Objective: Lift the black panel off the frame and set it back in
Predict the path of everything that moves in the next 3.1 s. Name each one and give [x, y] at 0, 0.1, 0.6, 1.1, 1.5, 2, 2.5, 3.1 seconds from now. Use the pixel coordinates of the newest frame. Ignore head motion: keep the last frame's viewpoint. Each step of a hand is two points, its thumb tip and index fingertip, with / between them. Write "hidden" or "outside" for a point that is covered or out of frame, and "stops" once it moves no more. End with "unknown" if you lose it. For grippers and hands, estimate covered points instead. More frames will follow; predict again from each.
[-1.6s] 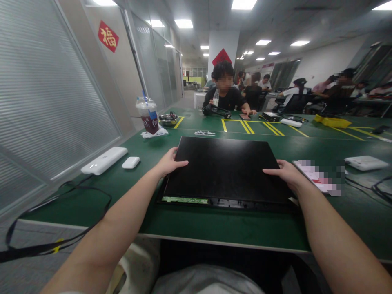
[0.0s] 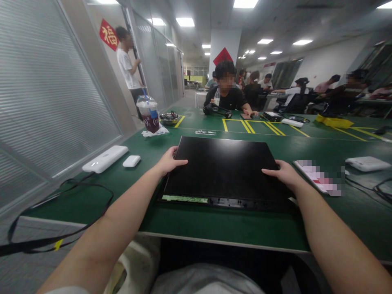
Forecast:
right hand: [261, 170]/[265, 164] [261, 170]/[265, 164] [261, 170]/[265, 163] [260, 171]/[264, 167] [260, 172]/[264, 167] [263, 170]/[265, 166] [263, 171]/[262, 162] [270, 169]/[269, 165]

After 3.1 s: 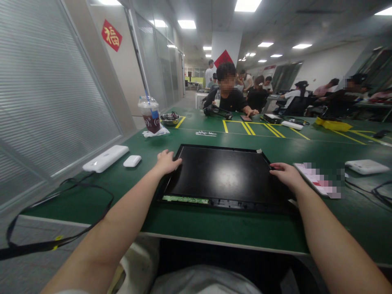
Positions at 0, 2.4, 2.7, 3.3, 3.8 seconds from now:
left hand: [181, 161]/[176, 156] [184, 152]/[178, 147] [186, 149]/[184, 150] unknown

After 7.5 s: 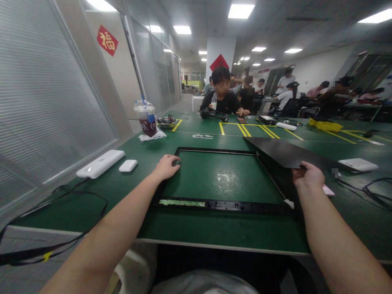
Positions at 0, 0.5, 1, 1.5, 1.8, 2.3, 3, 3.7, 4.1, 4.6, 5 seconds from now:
black flat panel: [293, 157] [251, 152] [226, 155] [223, 161] [222, 166] [223, 168] [222, 170] [221, 173] stops
left hand: [179, 166]/[180, 161] [173, 147]/[175, 148] [170, 152]/[169, 141] [177, 157]/[175, 148] [181, 159]/[174, 155] [185, 162]/[176, 154] [185, 163]/[175, 156] [183, 166]/[176, 163] [185, 168]/[177, 166] [185, 169]/[178, 164] [184, 168]/[179, 162]
right hand: [298, 163]/[306, 161] [300, 160]/[297, 153] [273, 166]/[270, 156] [264, 168]/[265, 154] [264, 171]/[264, 157] [263, 173]/[266, 162] [260, 173]/[262, 164] [260, 175]/[261, 168] stops

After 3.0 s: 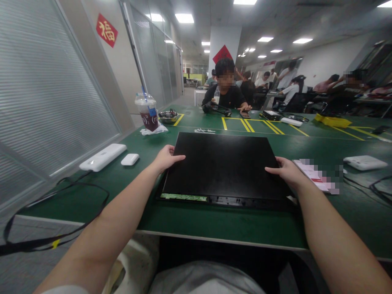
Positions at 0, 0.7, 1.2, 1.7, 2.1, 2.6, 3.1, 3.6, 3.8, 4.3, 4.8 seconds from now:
left hand: [186, 158]/[177, 150] [185, 160]/[177, 158] [187, 163]/[179, 161] [186, 163]/[180, 159] [186, 163]/[181, 157] [186, 163]/[181, 156] [186, 163]/[181, 157] [185, 163]/[181, 156] [183, 160]/[181, 156] [177, 157]/[174, 154] [175, 157]/[176, 154]

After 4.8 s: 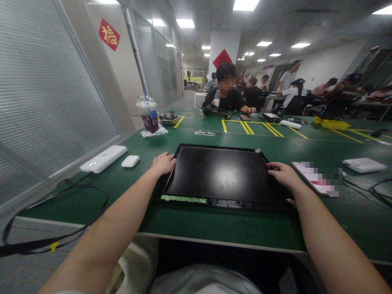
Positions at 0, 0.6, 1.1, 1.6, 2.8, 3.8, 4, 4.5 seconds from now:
black flat panel: [221, 172] [221, 172] [221, 170] [219, 168] [219, 168] [222, 163] [223, 162] [230, 159]
left hand: [175, 159]/[176, 155] [175, 160]/[177, 157] [175, 155]/[180, 155] [178, 152]/[178, 148] [179, 152]/[182, 149] [184, 151]/[181, 144] [182, 150]/[179, 141] [177, 148]/[177, 141]
right hand: [269, 171]/[265, 166] [266, 172]/[264, 167] [266, 172]/[263, 167] [266, 172]/[264, 167] [266, 172]/[263, 167] [269, 164]/[267, 167] [272, 160]/[272, 164] [283, 160]/[277, 156]

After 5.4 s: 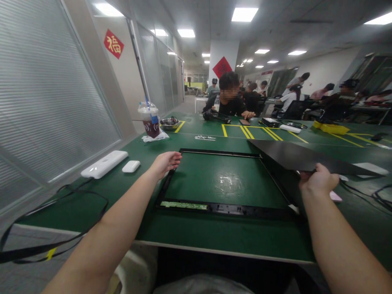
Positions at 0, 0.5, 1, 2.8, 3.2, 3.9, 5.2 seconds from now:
black flat panel: [303, 158] [303, 157] [296, 158] hidden [224, 159] [225, 167] [214, 171]
left hand: [176, 153]/[180, 155] [180, 157]/[181, 157] [182, 159]/[182, 158] [179, 149]/[181, 151] [168, 150]/[171, 143] [183, 157]/[175, 152] [173, 152]/[172, 149]
right hand: [312, 164]/[328, 164] [303, 162]/[317, 164] [292, 170]/[300, 168] unknown

